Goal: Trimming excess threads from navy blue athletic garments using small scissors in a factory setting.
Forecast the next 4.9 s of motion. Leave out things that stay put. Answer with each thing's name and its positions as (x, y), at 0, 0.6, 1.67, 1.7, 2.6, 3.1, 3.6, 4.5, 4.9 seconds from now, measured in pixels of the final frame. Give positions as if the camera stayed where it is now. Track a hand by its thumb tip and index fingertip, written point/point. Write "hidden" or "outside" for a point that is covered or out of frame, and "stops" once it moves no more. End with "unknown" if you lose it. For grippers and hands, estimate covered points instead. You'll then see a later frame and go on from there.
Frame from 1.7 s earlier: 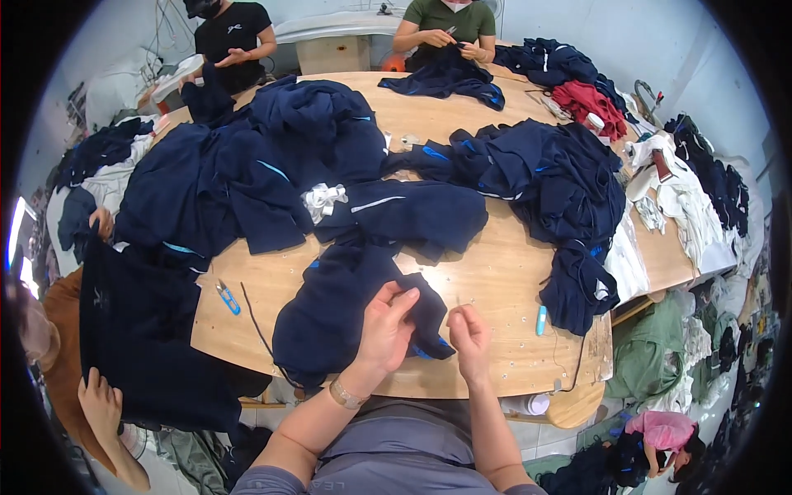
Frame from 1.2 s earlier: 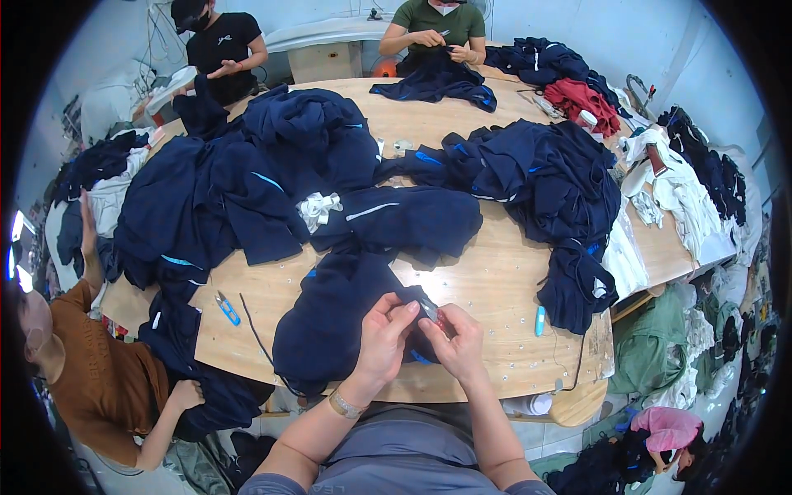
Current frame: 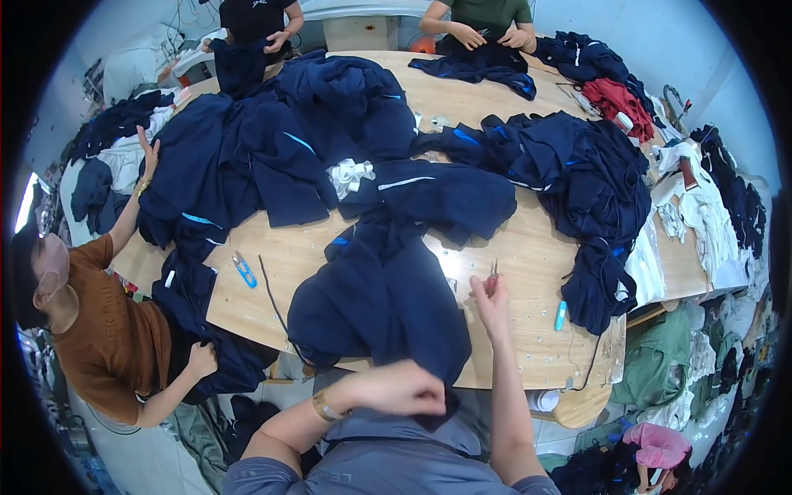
navy athletic shorts with blue trim and drawstring: (381, 303) (387, 267) (437, 283) (436, 283) (439, 287) (441, 276) stops
red-handled thread snips: (493, 277) (573, 238) (438, 317) (435, 314) (471, 299) (469, 302) (444, 317) (429, 319) (432, 318)
left hand: (440, 410)/(436, 404) (270, 163)/(275, 173) (416, 351)/(409, 349) (415, 350)/(410, 348) (418, 345)/(416, 340) (408, 310)/(403, 298) (400, 298)/(394, 279) (406, 299)/(398, 274) (401, 294)/(397, 273)
right hand: (472, 279)/(482, 284) (538, 232)/(554, 245) (423, 327)/(444, 320) (420, 323)/(441, 316) (459, 305)/(473, 298) (443, 310)/(459, 307) (432, 321)/(453, 326) (421, 326)/(441, 331) (425, 325)/(445, 329)

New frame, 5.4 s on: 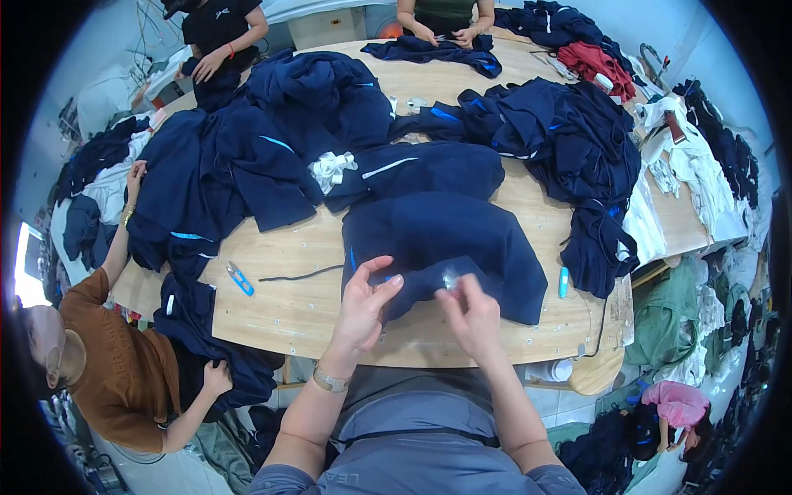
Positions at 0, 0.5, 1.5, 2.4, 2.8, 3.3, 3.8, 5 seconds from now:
navy athletic shorts with blue trim and drawstring: (439, 254) (436, 273) (438, 258) (443, 256) (443, 256) (442, 256) (442, 256) (437, 277)
red-handled thread snips: (452, 286) (490, 271) (463, 284) (448, 287) (432, 295) (435, 295) (432, 297) (426, 272)
left hand: (398, 280)/(390, 260) (415, 376)/(407, 371) (372, 265)/(389, 265) (377, 262)/(395, 265) (378, 261)/(397, 270) (374, 261)/(389, 264) (373, 260)/(386, 267) (396, 304)/(391, 296)
right hand: (438, 294)/(456, 298) (467, 279)/(486, 278) (434, 292)/(454, 284) (436, 295)/(452, 294) (423, 303)/(444, 303) (425, 303)/(445, 304) (423, 306)/(444, 305) (426, 286)/(433, 275)

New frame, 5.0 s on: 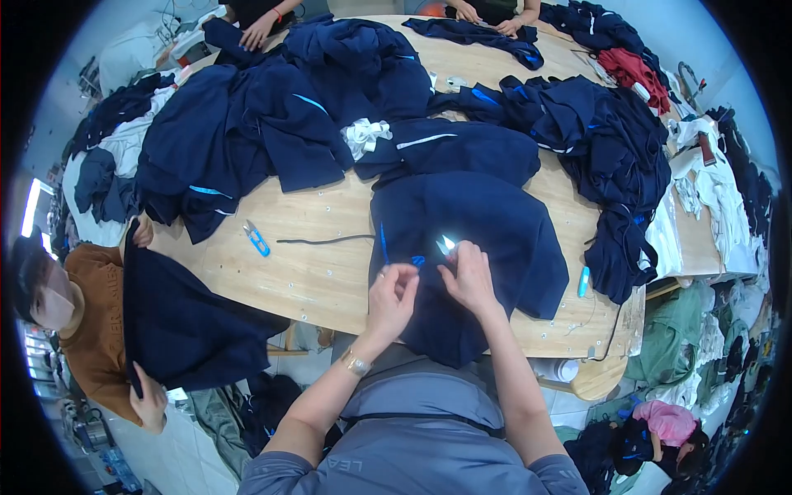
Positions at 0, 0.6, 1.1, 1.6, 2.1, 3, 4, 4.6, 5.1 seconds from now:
red-handled thread snips: (449, 251) (488, 240) (471, 266) (464, 279) (464, 279) (467, 273) (472, 274) (468, 275) (502, 239)
left hand: (416, 280)/(412, 271) (428, 246)/(430, 246) (434, 252)/(428, 248) (432, 254)/(427, 250) (438, 261)/(433, 255) (437, 254)/(432, 250) (431, 252)/(427, 251) (440, 256)/(432, 253) (401, 231)/(412, 236)
right hand: (447, 265)/(456, 255) (469, 246)/(482, 241) (459, 271)/(480, 268) (450, 292)/(480, 282) (453, 292)/(482, 283) (451, 284)/(472, 280) (459, 281)/(485, 282) (454, 288)/(479, 285) (470, 263)/(495, 256)

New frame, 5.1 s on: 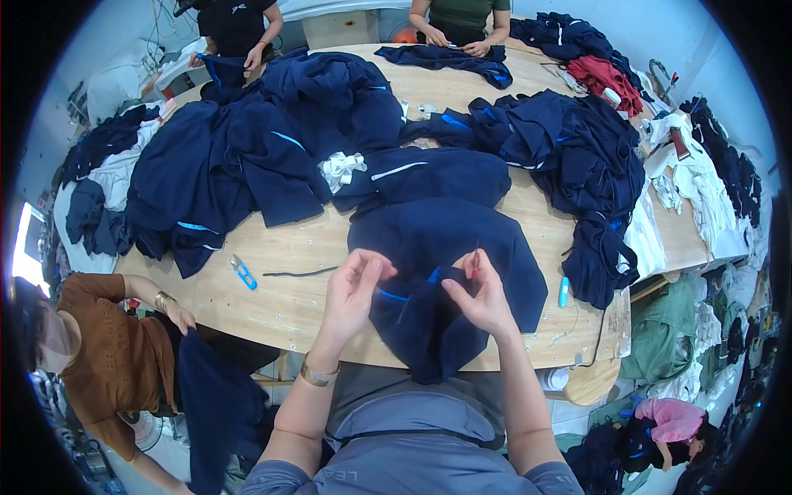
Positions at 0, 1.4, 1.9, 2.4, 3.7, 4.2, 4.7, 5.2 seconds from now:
red-handled thread snips: (475, 260) hidden (501, 258) (522, 258) (455, 299) stops
left hand: (377, 259)/(388, 263) (416, 291)/(420, 262) (416, 288)/(406, 256) (407, 275)/(409, 293) (411, 278)/(410, 281) (412, 281)/(412, 278) (408, 277)/(410, 275) (408, 276)/(410, 276)
right hand: (446, 285)/(469, 277) (431, 295)/(452, 287) (465, 277)/(484, 269) (492, 274)/(507, 266) (442, 311)/(470, 309) (443, 309)/(470, 308) (437, 307)/(466, 304) (438, 305)/(466, 304)

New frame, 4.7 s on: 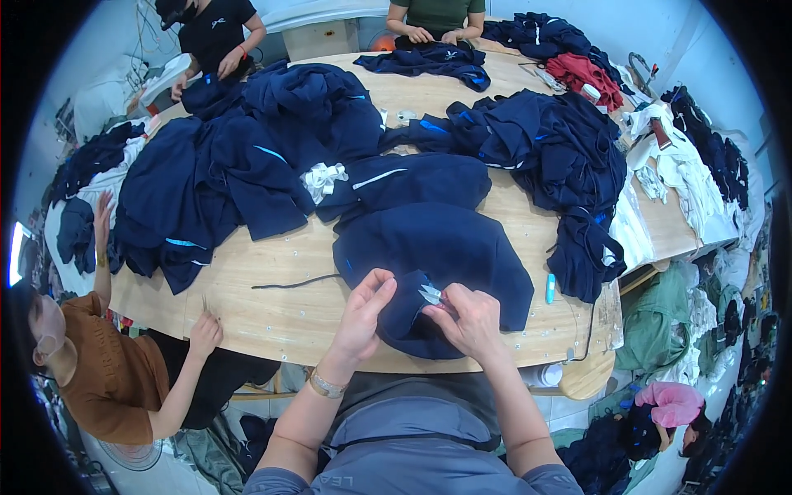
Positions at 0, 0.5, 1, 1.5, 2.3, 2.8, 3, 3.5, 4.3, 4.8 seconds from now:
red-handled thread snips: (436, 298) (437, 297) (433, 301) (430, 299) (432, 296) (463, 271) (498, 266) (485, 295) (487, 328) (526, 311)
left hand: (392, 283)/(394, 281) (391, 282)/(394, 282) (390, 281)/(391, 279) (393, 285)/(395, 283) (392, 283)/(393, 283) (382, 277)/(385, 278) (358, 295)/(354, 295) (384, 323)/(378, 323) (429, 373)/(417, 349) (449, 343)/(443, 343)
right hand: (422, 311)/(451, 307) (423, 309)/(451, 306) (421, 312)/(448, 308) (417, 311)/(445, 305) (421, 308)/(448, 305) (448, 279)/(462, 287) (469, 273)/(492, 277) (460, 304)/(482, 302) (467, 335)/(479, 335) (498, 316)/(510, 324)

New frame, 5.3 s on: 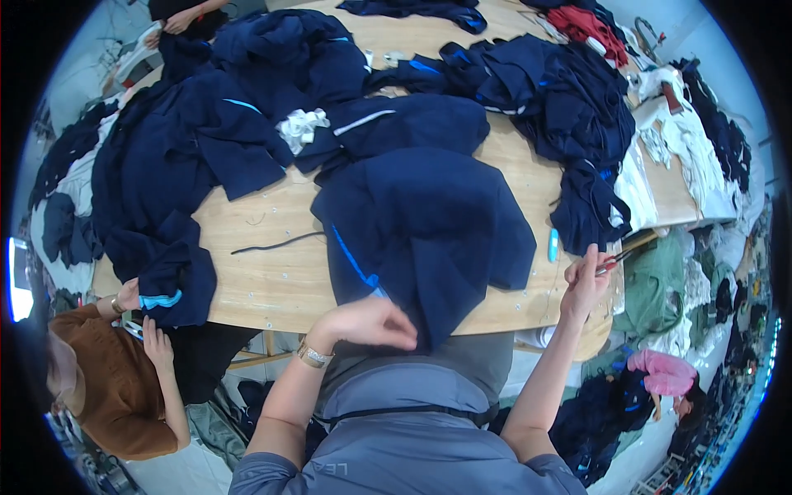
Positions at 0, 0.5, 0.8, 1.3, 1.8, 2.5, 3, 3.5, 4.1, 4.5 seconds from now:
navy athletic shorts with blue trim and drawstring: (423, 238) (424, 243) (427, 252) (425, 256) (428, 257) (425, 260) (438, 259) stops
red-handled thread snips: (606, 265) (444, 180) (439, 190) (442, 222) (423, 242) (461, 222) (481, 220) (451, 253) (435, 264) (434, 264)
left hand: (408, 349)/(402, 345) (355, 177)/(352, 166) (363, 184)/(373, 192) (372, 212)/(375, 205) (378, 218)/(373, 203) (373, 200)/(374, 189) (423, 268)/(414, 236) (405, 250)/(397, 240) (407, 255)/(403, 244) (406, 256)/(405, 244)
right hand: (593, 246)/(595, 263) (410, 185)/(431, 190) (394, 208)/(419, 206) (421, 232)/(440, 236) (411, 249)/(436, 253) (422, 235)/(444, 239) (444, 223)/(464, 232) (436, 259)/(461, 265) (422, 274)/(451, 276) (424, 272)/(450, 275)

